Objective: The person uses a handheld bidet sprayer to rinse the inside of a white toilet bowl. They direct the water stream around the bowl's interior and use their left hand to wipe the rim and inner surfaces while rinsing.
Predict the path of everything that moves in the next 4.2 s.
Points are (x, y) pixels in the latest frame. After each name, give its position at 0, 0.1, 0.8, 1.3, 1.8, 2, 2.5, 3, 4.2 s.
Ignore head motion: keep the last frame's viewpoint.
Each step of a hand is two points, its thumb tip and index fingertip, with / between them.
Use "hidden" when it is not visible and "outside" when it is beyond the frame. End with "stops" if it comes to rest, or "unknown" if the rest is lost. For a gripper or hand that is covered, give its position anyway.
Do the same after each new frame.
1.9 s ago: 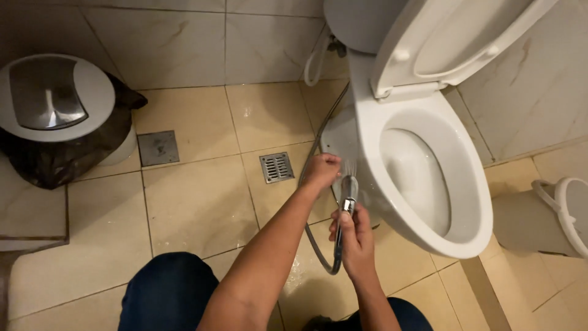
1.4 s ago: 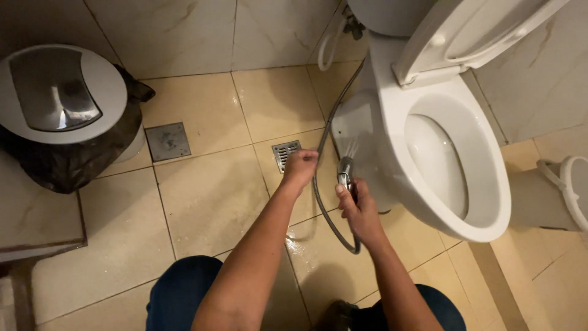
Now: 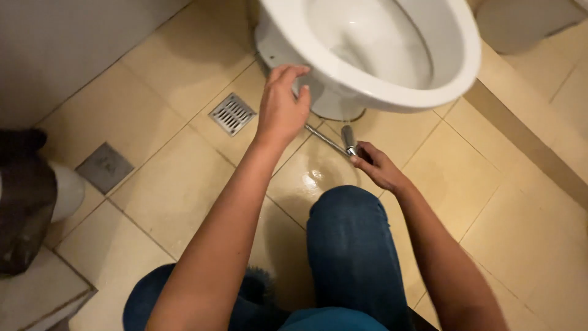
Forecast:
chrome handheld bidet sprayer: (351, 147) (380, 144) (476, 118) (502, 81) outside outside outside (359, 32) (433, 87)
left hand: (305, 88)/(308, 70) (334, 84)/(336, 65) (395, 117)/(400, 73) (398, 119)/(402, 73) (399, 118)/(406, 67) (399, 117)/(407, 66) (367, 87)/(344, 38) (316, 36)/(306, 14) (316, 54)/(308, 29)
right hand: (351, 156)/(352, 148) (379, 151)/(373, 147) (494, 126)/(475, 109) (530, 83)/(497, 69) outside outside outside (381, 16)/(348, 31) (456, 82)/(422, 102)

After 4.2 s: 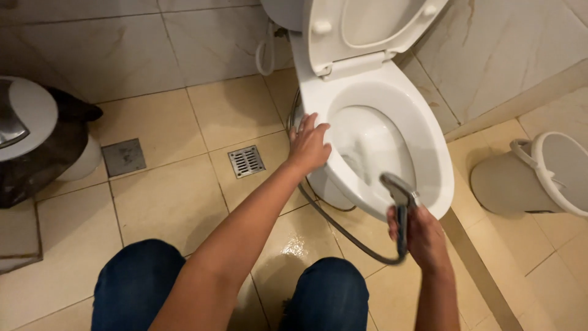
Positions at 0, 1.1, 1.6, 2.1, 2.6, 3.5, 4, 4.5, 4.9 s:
chrome handheld bidet sprayer: (401, 204) (476, 198) (439, 250) (434, 256) (475, 249) (423, 238) (357, 230) (310, 169) (308, 133)
left hand: (327, 144)/(328, 126) (321, 158)/(324, 153) (327, 160)/(324, 133) (345, 172)/(350, 153) (373, 195)/(369, 184) (364, 189)/(371, 177) (308, 157)/(316, 150) (283, 154)/(292, 146) (289, 149)/(298, 139)
right hand: (418, 207)/(391, 213) (481, 193)/(473, 180) (463, 255)/(426, 238) (454, 261)/(424, 247) (498, 249)/(467, 238) (435, 243)/(415, 244) (353, 245)/(358, 232) (294, 181)/(317, 165) (299, 145)/(315, 133)

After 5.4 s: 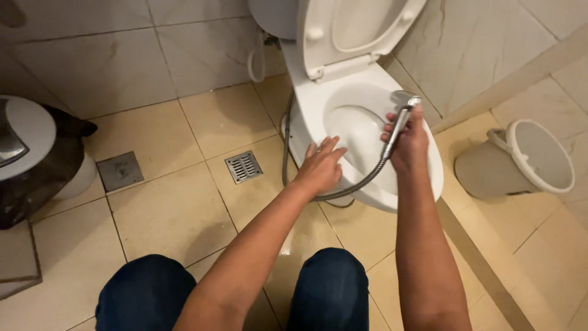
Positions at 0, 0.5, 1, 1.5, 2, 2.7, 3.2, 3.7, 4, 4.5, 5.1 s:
chrome handheld bidet sprayer: (402, 117) (465, 204) (413, 165) (448, 256) (426, 249) (461, 242) (488, 152) (337, 137) (301, 113) (277, 118) (313, 123)
left hand: (338, 167)/(346, 151) (349, 176)/(352, 164) (347, 162)/(352, 147) (394, 208)/(399, 199) (387, 212)/(405, 200) (372, 208)/(388, 194) (364, 138)/(367, 134) (334, 107)/(332, 109) (297, 92)/(304, 103) (284, 125)/(289, 123) (309, 133)/(315, 131)
right hand: (418, 106)/(394, 112) (487, 194)/(455, 193) (441, 163)/(405, 157) (468, 265)/(438, 242) (447, 260)/(417, 238) (488, 251)/(456, 229) (519, 149)/(473, 146) (342, 144)/(335, 144) (296, 115)/(302, 116) (279, 103)/(280, 119) (341, 93)/(332, 92)

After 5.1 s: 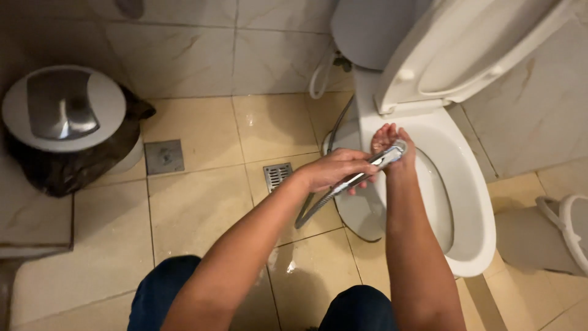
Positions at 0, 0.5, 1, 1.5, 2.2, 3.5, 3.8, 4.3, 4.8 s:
chrome handheld bidet sprayer: (382, 160) (409, 151) (422, 160) (403, 160) (345, 150) (221, 162) (255, 146) (306, 171) (358, 248)
left hand: (378, 171)/(380, 168) (403, 169)/(403, 162) (433, 182)/(415, 173) (399, 185)/(384, 165) (286, 196)/(284, 180) (244, 180)/(241, 174) (238, 184)/(234, 176) (239, 184)/(234, 174) (259, 196)/(256, 184)
right hand: (401, 128)/(392, 124) (407, 128)/(400, 131) (452, 153)/(411, 152) (410, 162)/(391, 156) (329, 156)/(345, 153) (218, 178)/(214, 161) (250, 160)/(252, 150) (297, 177)/(308, 174) (351, 254)/(352, 245)

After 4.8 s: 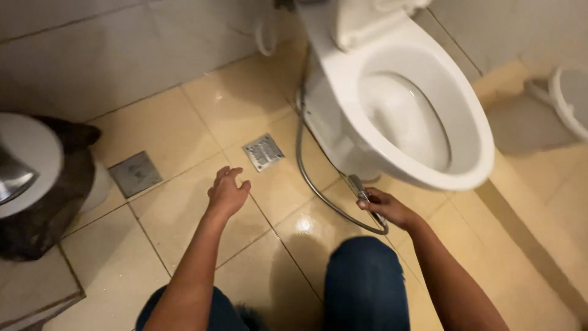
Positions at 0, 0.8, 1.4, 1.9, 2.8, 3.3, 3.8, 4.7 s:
chrome handheld bidet sprayer: (363, 195) (507, 179) (548, 109) (484, 167) (550, 120) (543, 134) (493, 185) (419, 126)
left hand: (248, 181)/(241, 169) (413, 186)/(429, 160) (413, 188)/(431, 161) (412, 186)/(431, 160) (420, 188)/(433, 162) (406, 190)/(416, 153) (372, 179)/(373, 141) (371, 94)/(373, 90)
right hand: (358, 204)/(357, 194) (538, 186)/(501, 168) (583, 108)/(531, 102) (501, 164)/(474, 162) (586, 118)/(537, 110) (584, 124)/(530, 125) (527, 182)/(477, 172) (440, 115)/(411, 125)

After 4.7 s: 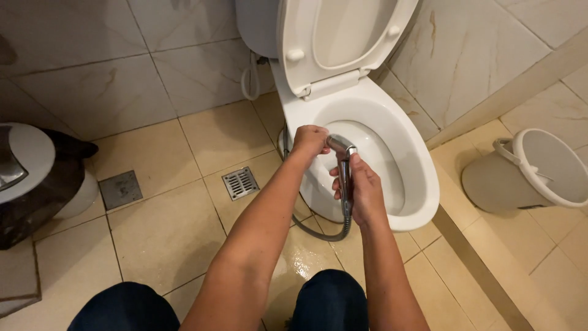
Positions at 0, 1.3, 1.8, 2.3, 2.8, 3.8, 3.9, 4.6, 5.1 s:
chrome handheld bidet sprayer: (344, 161) (365, 145) (360, 164) (402, 162) (430, 224) (382, 270) (370, 261) (367, 250) (364, 232)
left hand: (324, 135)/(328, 133) (320, 169)/(320, 151) (322, 168)/(321, 152) (320, 169)/(320, 151) (342, 195)/(342, 177) (344, 183)/(356, 182) (344, 184)/(352, 182) (350, 191)/(352, 189) (354, 201)/(361, 195)
right hand: (359, 153)/(340, 160) (377, 139)/(360, 142) (380, 155)/(351, 158) (418, 152)/(400, 151) (452, 211)/(419, 215) (382, 293)/(380, 266) (366, 283)/(368, 259) (365, 275)/(370, 248) (375, 250)/(366, 229)

